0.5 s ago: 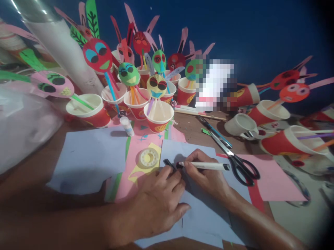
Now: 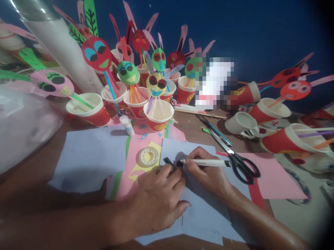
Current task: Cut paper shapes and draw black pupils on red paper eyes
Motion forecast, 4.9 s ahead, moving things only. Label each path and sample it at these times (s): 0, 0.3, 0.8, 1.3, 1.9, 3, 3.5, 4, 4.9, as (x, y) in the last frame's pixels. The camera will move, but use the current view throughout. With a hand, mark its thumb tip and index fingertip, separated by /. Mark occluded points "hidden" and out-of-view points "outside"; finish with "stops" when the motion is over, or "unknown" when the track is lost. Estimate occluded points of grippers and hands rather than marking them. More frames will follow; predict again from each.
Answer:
white marker with black tip: (206, 162) (206, 163) (208, 162) (214, 158) (212, 168) (204, 172) (204, 171) (204, 170) (210, 164)
left hand: (191, 204)/(186, 182) (192, 205)/(186, 183) (192, 203)/(185, 184) (191, 204)/(184, 184) (190, 206)/(187, 184) (187, 207)/(188, 184) (185, 195)/(191, 187) (157, 189)/(169, 187) (172, 210)/(177, 201)
right hand: (187, 159)/(190, 164) (188, 159)/(191, 164) (189, 159)/(192, 164) (197, 151)/(196, 154) (196, 154)/(192, 154) (190, 159)/(187, 158) (191, 159)/(187, 157) (192, 159)/(188, 157) (196, 154)/(193, 150)

